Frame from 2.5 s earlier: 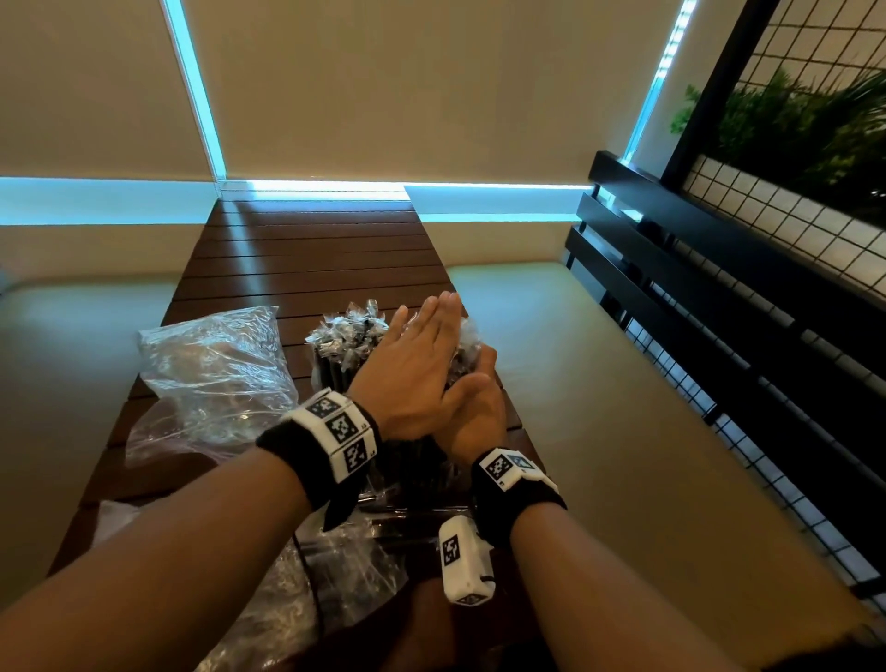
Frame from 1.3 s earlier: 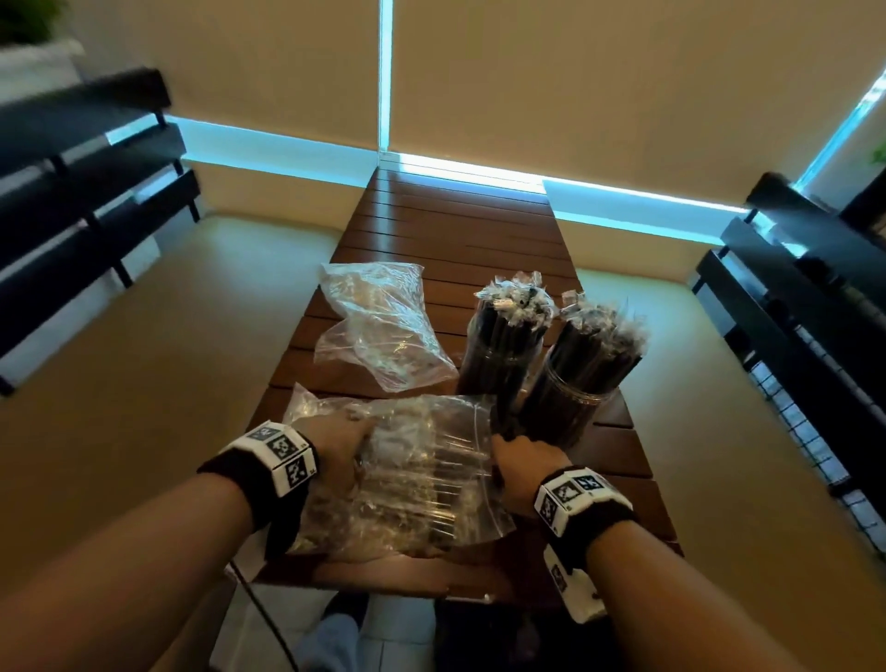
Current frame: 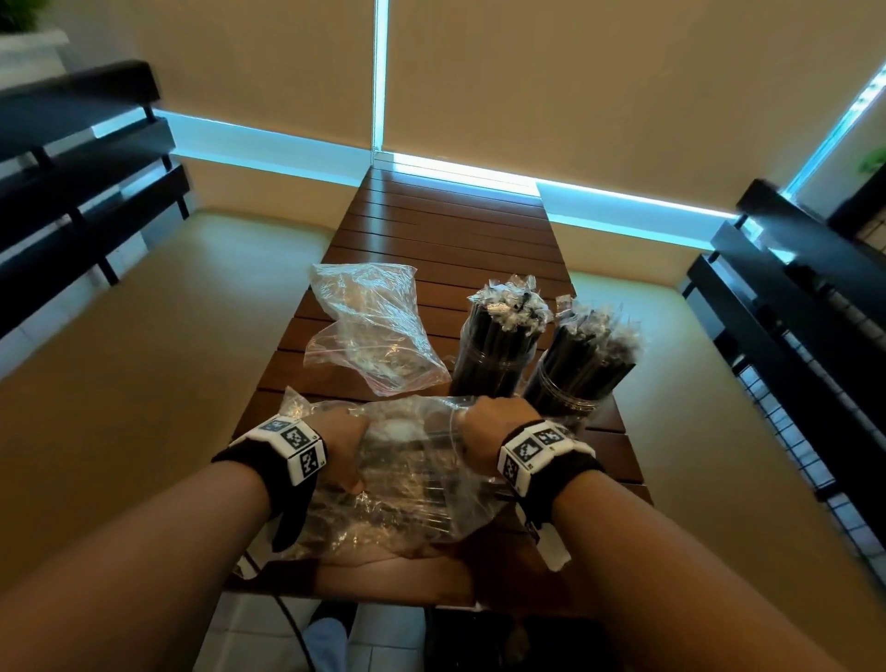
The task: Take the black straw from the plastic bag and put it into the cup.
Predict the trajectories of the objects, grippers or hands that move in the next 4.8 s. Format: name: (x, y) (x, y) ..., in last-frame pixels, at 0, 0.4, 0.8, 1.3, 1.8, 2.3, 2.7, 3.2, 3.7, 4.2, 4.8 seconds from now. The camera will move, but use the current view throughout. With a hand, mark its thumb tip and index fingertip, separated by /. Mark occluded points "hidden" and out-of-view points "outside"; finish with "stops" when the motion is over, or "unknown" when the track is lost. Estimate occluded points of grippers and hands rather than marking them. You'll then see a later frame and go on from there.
clear plastic bag: (388, 478) (393, 478) (401, 505) (398, 514) stops
bunch of wrapped black straws: hidden (542, 386) (555, 283) (479, 104) (601, 2) (621, 202) (620, 170) (613, 216) (594, 232) (614, 299) hidden
left hand: (364, 487)/(365, 432) (361, 488)/(362, 435) (446, 429)/(445, 360) (565, 31)/(542, 148) (812, 9)/(714, 80) (622, 265)/(582, 279) (665, 214)/(596, 245) (662, 227)/(620, 248) (642, 244)/(614, 268) (661, 323)/(613, 249) (630, 334)/(608, 301)
right hand: (462, 437)/(471, 435) (563, 372)/(577, 378) (591, 317)/(603, 316) (436, 318)/(475, 314) (486, 335)/(505, 328) unknown

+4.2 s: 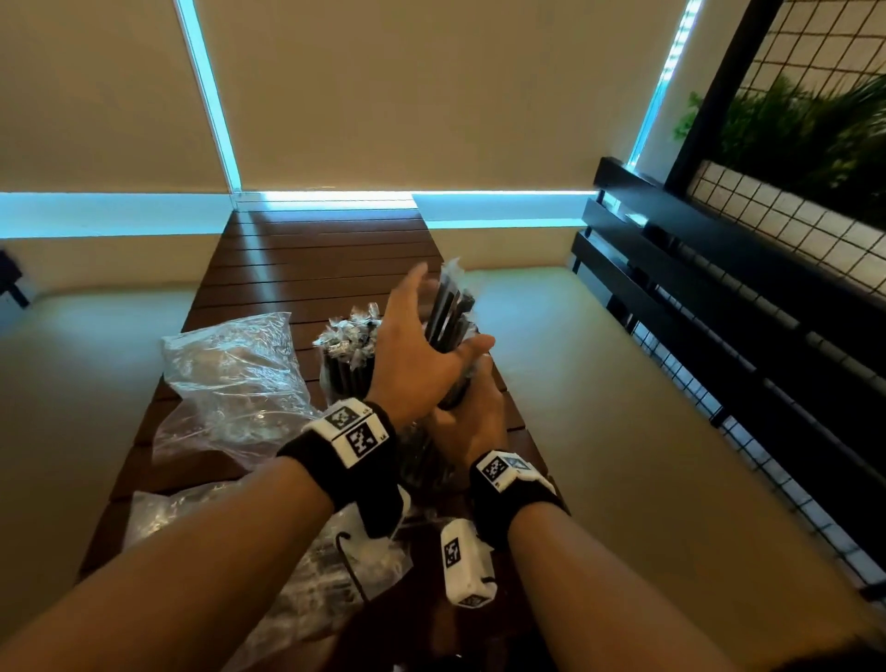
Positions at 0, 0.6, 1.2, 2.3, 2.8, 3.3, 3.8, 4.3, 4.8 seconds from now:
clear plastic bag: (312, 582) (312, 582) (312, 582) (248, 572) (254, 567) (250, 563) (266, 553) (238, 603) outside
bunch of wrapped black straws: hidden hidden hidden hidden hidden hidden (319, 487) (339, 338) (232, 173)
left hand: (491, 333)/(435, 269) (466, 350)/(452, 317) (395, 357)/(393, 329) (208, 647)/(238, 508) (218, 640)/(240, 507) (217, 633)/(234, 503) (231, 626)/(233, 504) (276, 521)/(249, 437) (294, 85)/(308, 201)
right hand: (411, 397)/(454, 364) (411, 399)/(455, 362) (433, 532)/(451, 515) (320, 570)/(317, 551) (314, 558)/(320, 539) (310, 562)/(310, 523) (330, 487)/(348, 469) (365, 366)/(395, 346) (284, 321)/(299, 278)

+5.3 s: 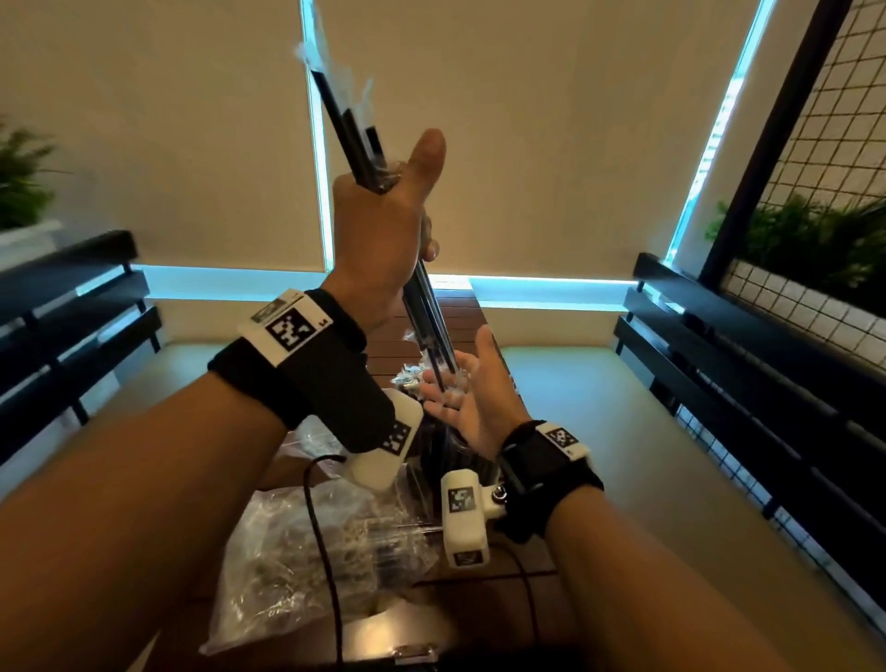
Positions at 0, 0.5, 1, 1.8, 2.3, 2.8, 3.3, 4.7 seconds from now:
bunch of wrapped black straws: (388, 215) (406, 243) (444, 276) (454, 325) (449, 322) (461, 373) (497, 355) hidden
left hand: (438, 138)/(401, 205) (468, 220)/(434, 258) (490, 289)/(445, 323) (486, 333)/(446, 360) (484, 314)/(464, 341) (492, 369)/(473, 395) (508, 355)/(520, 310) (271, 601)/(307, 495)
right hand: (482, 327)/(436, 350) (475, 318)/(416, 356) (474, 285)/(425, 311) (521, 244)/(468, 256) (436, 439)/(496, 390) (450, 430)/(493, 395) (455, 427)/(494, 401) (368, 545)/(384, 533)

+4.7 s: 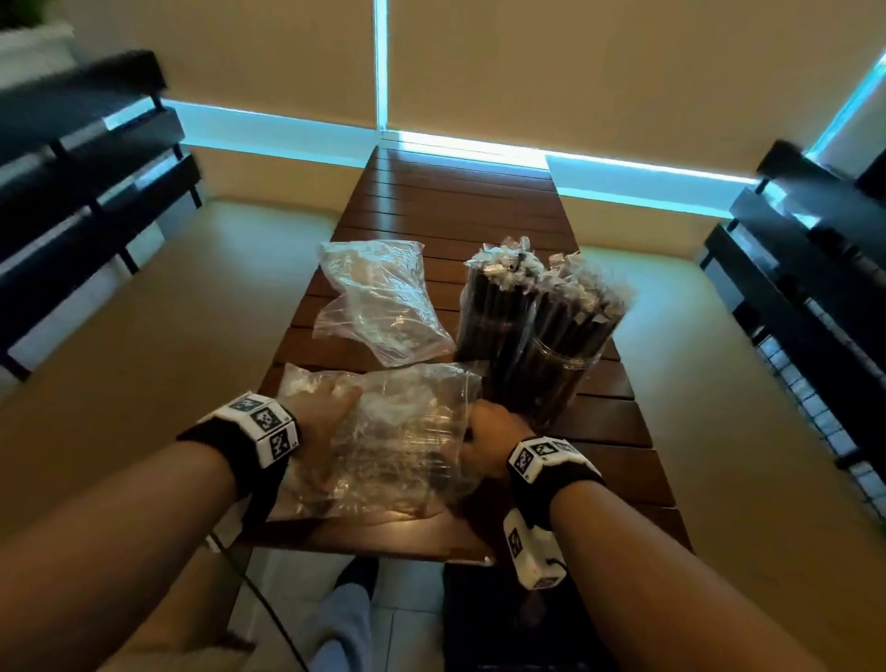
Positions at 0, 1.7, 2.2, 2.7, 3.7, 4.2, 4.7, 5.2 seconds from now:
clear plastic bag: (381, 443) (355, 431) (359, 434) (370, 432) (472, 523) stops
bunch of wrapped black straws: hidden hidden hidden (427, 410) (489, 230) (462, 88) (520, 67) (528, 234)
left hand: (320, 485)/(358, 382) (334, 487)/(344, 372) (336, 485)/(346, 377) (335, 484)/(344, 376) (498, 299)/(500, 264) outside/(515, 77) (671, 38)/(591, 98) (544, 273)/(495, 288)
right hand: (426, 446)/(440, 434) (375, 439)/(379, 396) unknown

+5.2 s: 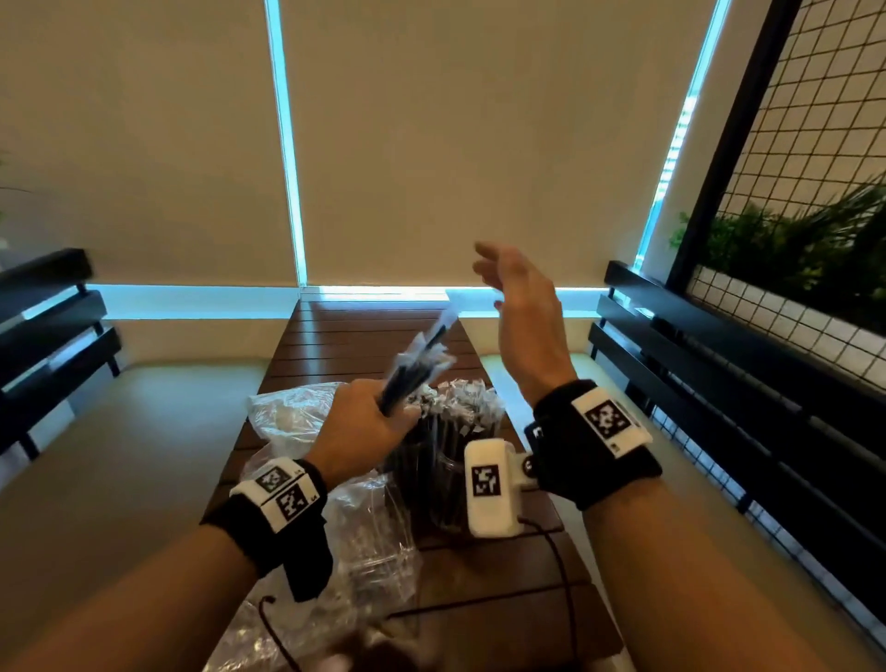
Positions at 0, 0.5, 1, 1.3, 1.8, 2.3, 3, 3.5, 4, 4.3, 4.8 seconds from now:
clear plastic bag: (339, 575) (339, 575) (339, 575) (339, 575) (339, 575) (339, 575) (339, 575) (267, 583) (259, 585) (263, 586) (285, 587)
bunch of wrapped black straws: (401, 384) (401, 343) (426, 332) (436, 337) (459, 381) hidden hidden hidden hidden hidden hidden
left hand: (419, 407)/(383, 426) (441, 340)/(409, 374) (462, 325)/(444, 353) (471, 333)/(456, 358) (493, 388)/(470, 381) (497, 384)/(484, 369) (444, 423)/(441, 380) (233, 665)/(258, 538) (270, 650)/(266, 541) (271, 655)/(264, 543) (280, 634)/(269, 548)
right hand: (508, 249)/(470, 243) (495, 359)/(505, 331) (431, 456)/(481, 416) (438, 442)/(482, 414) (436, 452)/(478, 413) (437, 448)/(473, 415) (446, 547)/(471, 541) (348, 597)/(359, 584) (294, 597)/(297, 592) (296, 636)/(306, 621) (389, 512)/(398, 507)

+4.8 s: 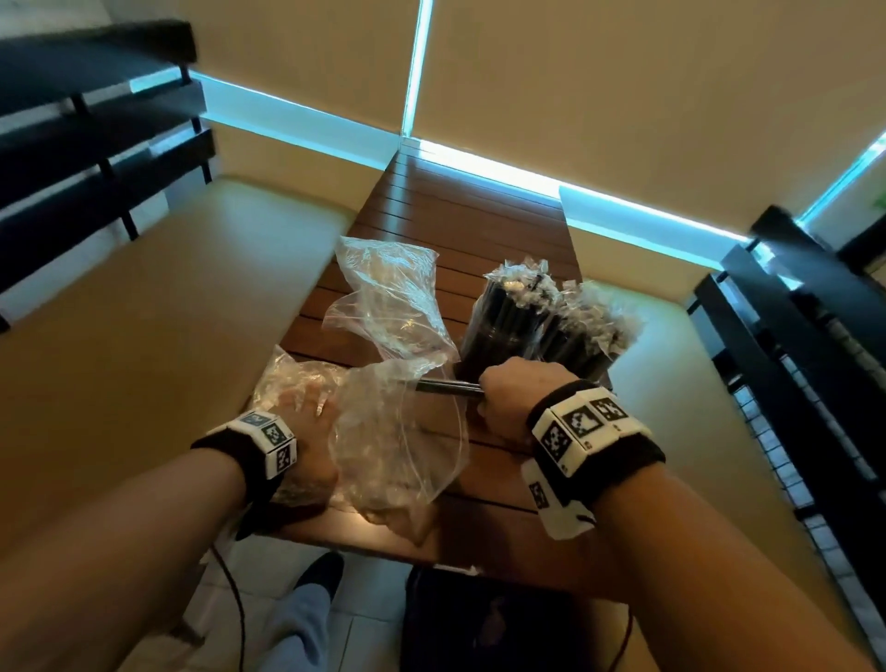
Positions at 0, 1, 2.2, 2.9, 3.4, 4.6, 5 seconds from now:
clear plastic bag: (367, 436) (528, 410) stops
bunch of wrapped black straws: (464, 389) (535, 195) (625, 201) (601, 257) (636, 273) hidden hidden
left hand: (342, 469)/(342, 390) (612, 141)/(562, 205) (656, 240)/(635, 236) (620, 290)/(610, 296) (678, 281)/(673, 193) (594, 251)/(605, 232) (575, 383)/(563, 346)
right hand: (483, 401)/(491, 399) (490, 297)/(513, 252) (695, 301)/(727, 266) (552, 351)/(612, 333) (547, 356)/(605, 342) (620, 308)/(652, 276) (572, 301)/(583, 294)

